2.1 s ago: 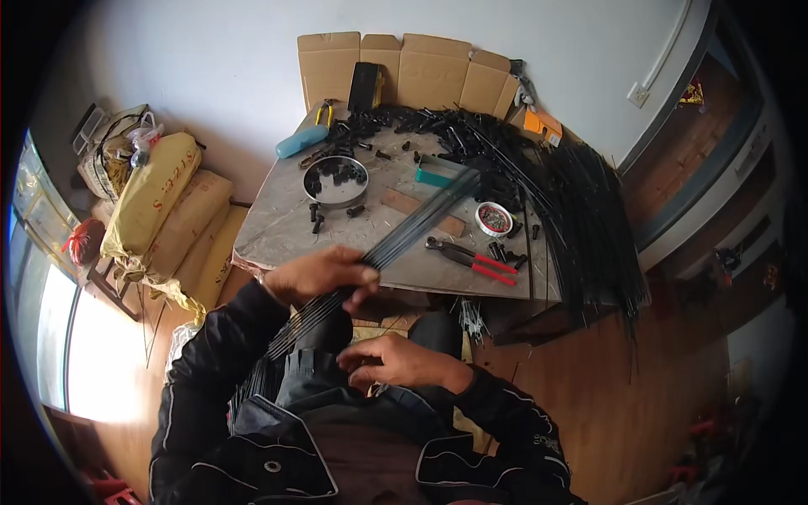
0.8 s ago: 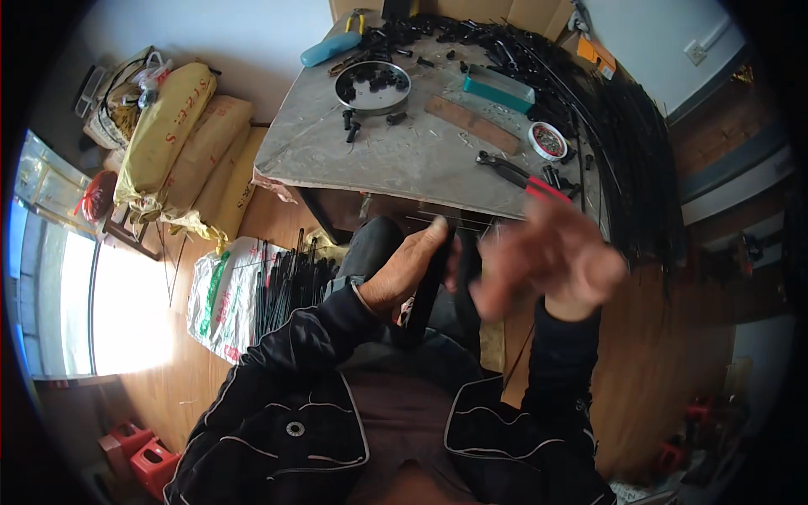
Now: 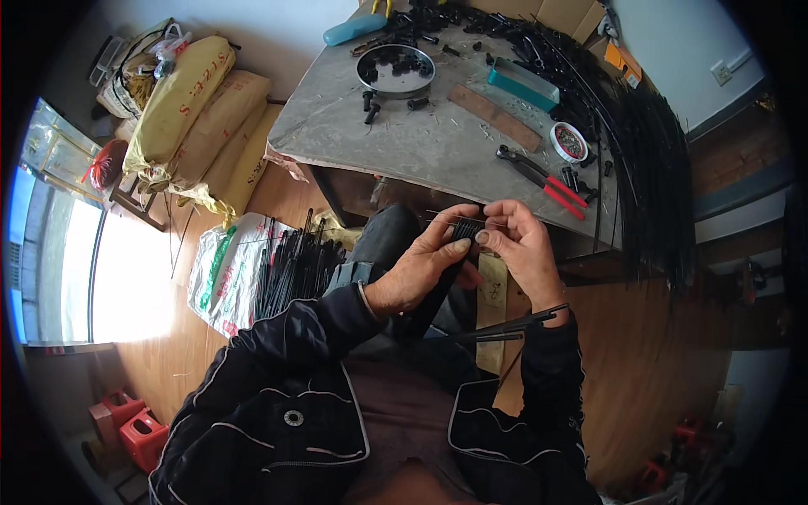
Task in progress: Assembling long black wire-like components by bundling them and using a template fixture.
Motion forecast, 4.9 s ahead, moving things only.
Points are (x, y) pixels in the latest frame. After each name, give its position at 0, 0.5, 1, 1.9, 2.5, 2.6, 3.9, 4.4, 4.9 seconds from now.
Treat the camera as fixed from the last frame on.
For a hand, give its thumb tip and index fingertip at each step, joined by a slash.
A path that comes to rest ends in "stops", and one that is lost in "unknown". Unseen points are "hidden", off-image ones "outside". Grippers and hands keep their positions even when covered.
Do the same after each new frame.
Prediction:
bundle of long black ribs: (442, 280) (449, 284) (435, 290) (445, 274) (445, 263) (445, 262) (453, 247) stops
small black plastic peg: (418, 102) (418, 102) (418, 102) (429, 114) (417, 117) (418, 117) hidden hidden hidden
left hand: (468, 241)/(477, 214) (462, 243)/(475, 228) (395, 108)/(358, 92) (430, 124)/(419, 109) (414, 126)/(399, 120) (414, 125)/(400, 120) (403, 38)/(384, 34) (512, 37)/(510, 34) (527, 57)/(515, 50)
right hand: (485, 223)/(485, 223) (485, 248)/(482, 244) (439, 258)/(427, 249) (440, 255)/(427, 251) (438, 249)/(426, 245) (438, 249)/(426, 244) (447, 237)/(436, 234) (443, 240)/(428, 242) (444, 247)/(433, 244)

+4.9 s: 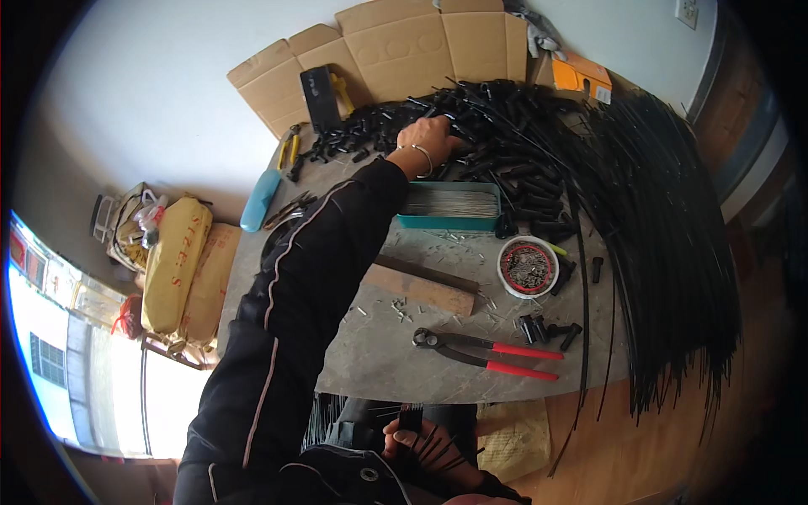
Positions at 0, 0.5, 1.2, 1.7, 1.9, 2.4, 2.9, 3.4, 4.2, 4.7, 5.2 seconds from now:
bundle of long black ribs: (408, 436) (407, 438) (406, 436) (410, 456) (403, 451) (370, 474) (358, 471) (356, 469) (357, 471) stops
black plastic tube cap: hidden hidden (393, 194) (380, 289) (355, 370) (322, 392) (311, 386) (312, 387) (311, 387) (327, 412) (318, 411)
left hand: (461, 142)/(447, 138) (458, 152)/(445, 141) (380, 211)/(389, 194) (399, 321)/(416, 302) (383, 393)/(398, 370) (343, 404)/(354, 391) (333, 401)/(342, 389) (333, 403)/(342, 390) (334, 406)/(342, 396) (351, 429)/(354, 410) (347, 432)/(350, 407)
right hand: (394, 434)/(385, 428) (409, 420)/(385, 429) (395, 429)/(386, 423) (408, 432)/(402, 427) (402, 429)/(393, 423) (363, 449)/(366, 443) (353, 442)/(354, 442) (352, 441)/(352, 444) (349, 440)/(354, 436) (356, 442)/(357, 429) (349, 451)/(357, 448)

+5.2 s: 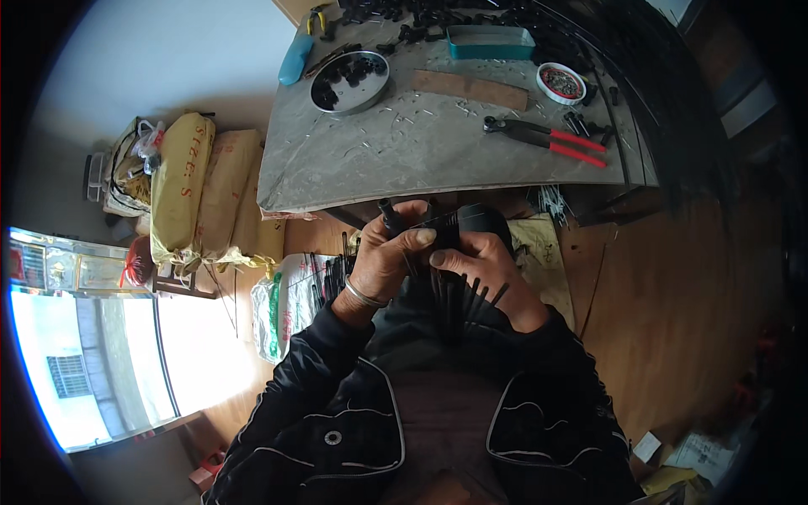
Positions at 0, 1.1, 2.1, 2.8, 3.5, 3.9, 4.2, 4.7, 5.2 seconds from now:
black plastic tube cap: (390, 217) (386, 224) (398, 240) (409, 155) (438, 171) (444, 174) (438, 172) (439, 180) (433, 184)
left hand: (426, 234)/(425, 207) (423, 225)/(429, 211) (435, 241)/(434, 224) (390, 143)/(447, 165) (441, 183)/(464, 177) (459, 200)/(472, 176) (441, 190)/(461, 166) (433, 188)/(454, 170) (423, 184)/(451, 176)
right hand: (432, 255)/(434, 259) (436, 252)/(436, 263) (437, 263)/(439, 253) (446, 249)/(446, 222) (441, 246)/(442, 243) (440, 246)/(437, 234) stops

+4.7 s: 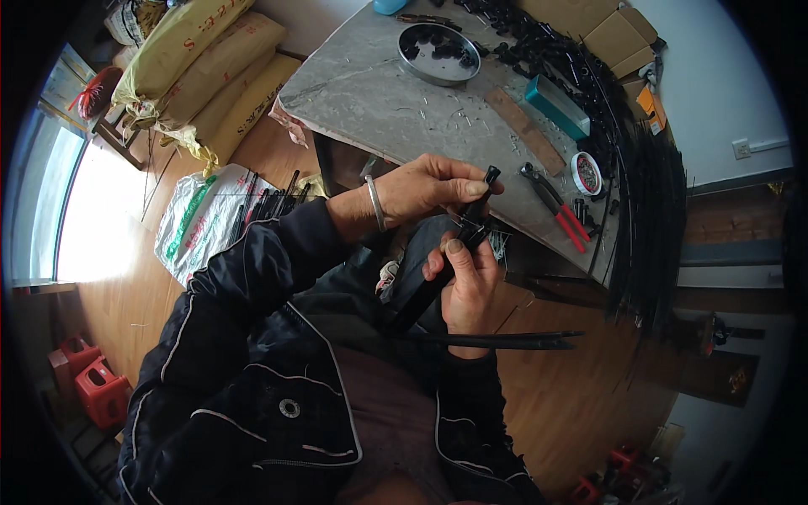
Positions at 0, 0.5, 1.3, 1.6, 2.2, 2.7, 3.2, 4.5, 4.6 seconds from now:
bundle of long black ribs: (432, 285) (431, 283) (439, 278) (440, 284) (448, 282) (435, 247) (420, 246) (439, 255) (439, 255)
black plastic tube cap: (485, 189) (479, 190) (467, 197) (467, 205) (480, 208) (488, 185) (467, 177) (479, 194) (479, 193)
left hand: (480, 193)/(498, 189) (477, 185)/(492, 192) (454, 237)/(463, 212) (455, 250)/(469, 224) (457, 250)/(479, 231) (472, 227)/(459, 176) (451, 218)/(457, 194) (471, 234)/(473, 218) (473, 234)/(475, 218)
right hand: (455, 240)/(452, 235) (455, 243)/(451, 230) (438, 246)/(447, 229) (432, 261)/(429, 246) (455, 259)/(448, 232) (460, 222)/(464, 199) (440, 228)/(445, 223) (451, 239)/(446, 240) (451, 239)/(447, 239)

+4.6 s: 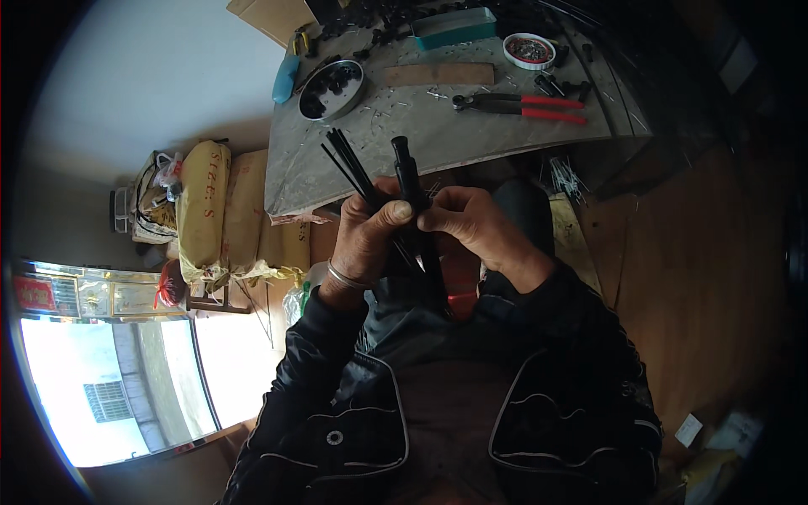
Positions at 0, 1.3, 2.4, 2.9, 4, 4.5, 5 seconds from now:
bundle of long black ribs: (414, 240) (409, 227) (402, 219) (403, 222) (406, 238) (396, 241) (404, 237)
red-handled pincers: (519, 105) (519, 105) (510, 102) (486, 195) (488, 257) (472, 265) (478, 268)
black plastic tube cap: (405, 168) (396, 156) (394, 158) (396, 152) (409, 171) (400, 176) (414, 169)
left hand: (410, 206)/(415, 191) (387, 181)/(421, 180) (393, 185)/(415, 198) (393, 177)/(419, 191) (398, 202)/(430, 213) (379, 207)/(424, 214) (389, 194)/(430, 215)
right hand: (419, 220)/(430, 219) (427, 193)/(436, 186) (515, 113)/(525, 105) (507, 206)/(510, 185) (496, 275)/(495, 266) (482, 290)/(475, 296) (468, 290)/(478, 311)

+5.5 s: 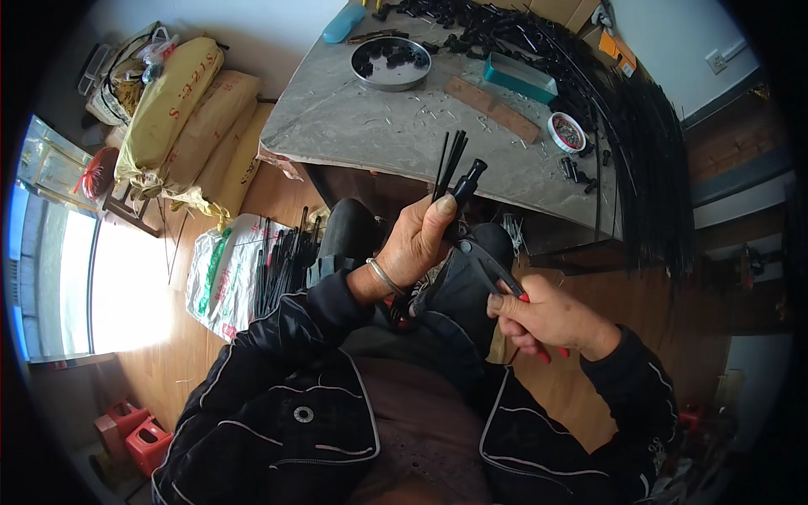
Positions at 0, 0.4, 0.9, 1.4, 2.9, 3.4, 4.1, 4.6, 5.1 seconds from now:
bundle of long black ribs: (427, 237) (406, 226) (413, 225) (411, 224) (422, 235) (419, 237) (412, 231) (419, 229) (426, 208)
red-handled pincers: (502, 285) (498, 251) (490, 243) (472, 277) (481, 303) (477, 297) (473, 280) (474, 275) (572, 122)
black plastic tube cap: (468, 182) (438, 163) (440, 166) (438, 168) (457, 186) (458, 181) (451, 171) (462, 170) (449, 150)
left hand: (446, 196)/(460, 221) (424, 178)/(441, 209) (446, 189)/(446, 204) (452, 195)/(447, 207) (450, 202)/(452, 226) (446, 192)/(455, 214) (433, 177)/(453, 216) (443, 172)/(462, 220) (437, 148)/(452, 187)
right hand: (490, 301)/(502, 313) (513, 275)/(527, 259) (510, 268)/(518, 240) (467, 294)/(480, 286) (492, 324)/(480, 327) (502, 316)/(481, 329) (471, 294)/(458, 303) (466, 290)/(460, 312) (573, 132)/(580, 130)

